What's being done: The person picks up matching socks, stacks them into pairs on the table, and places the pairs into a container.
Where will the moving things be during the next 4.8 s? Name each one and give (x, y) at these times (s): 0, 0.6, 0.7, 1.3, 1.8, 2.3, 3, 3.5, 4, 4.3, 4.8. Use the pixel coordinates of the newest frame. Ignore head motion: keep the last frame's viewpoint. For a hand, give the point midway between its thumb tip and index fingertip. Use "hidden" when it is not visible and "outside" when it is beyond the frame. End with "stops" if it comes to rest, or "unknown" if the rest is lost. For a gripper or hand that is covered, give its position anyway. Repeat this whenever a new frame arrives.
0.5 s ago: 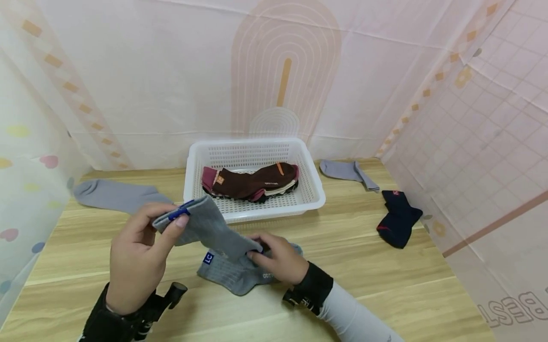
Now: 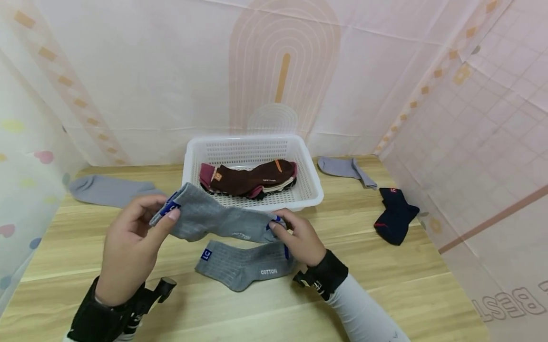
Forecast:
gray ribbed sock with blue marks: (244, 265) (244, 265) (244, 265) (244, 265) (244, 265) (244, 265) (236, 290) (231, 281) hidden hidden hidden
gray ribbed sock with blue marks: (218, 219) (241, 244) (243, 247) (250, 262) (250, 262) (250, 263) (249, 268) (248, 263) (250, 250) (250, 240) (251, 214)
left hand: (163, 207) (188, 231) (191, 235) (201, 251) (198, 258) (193, 252) (197, 263) (196, 256) (194, 247) (194, 241) (192, 211)
right hand: (257, 222) (275, 229) (277, 232) (277, 242) (276, 249) (280, 242) (275, 253) (277, 247) (282, 232) (284, 222) (287, 198)

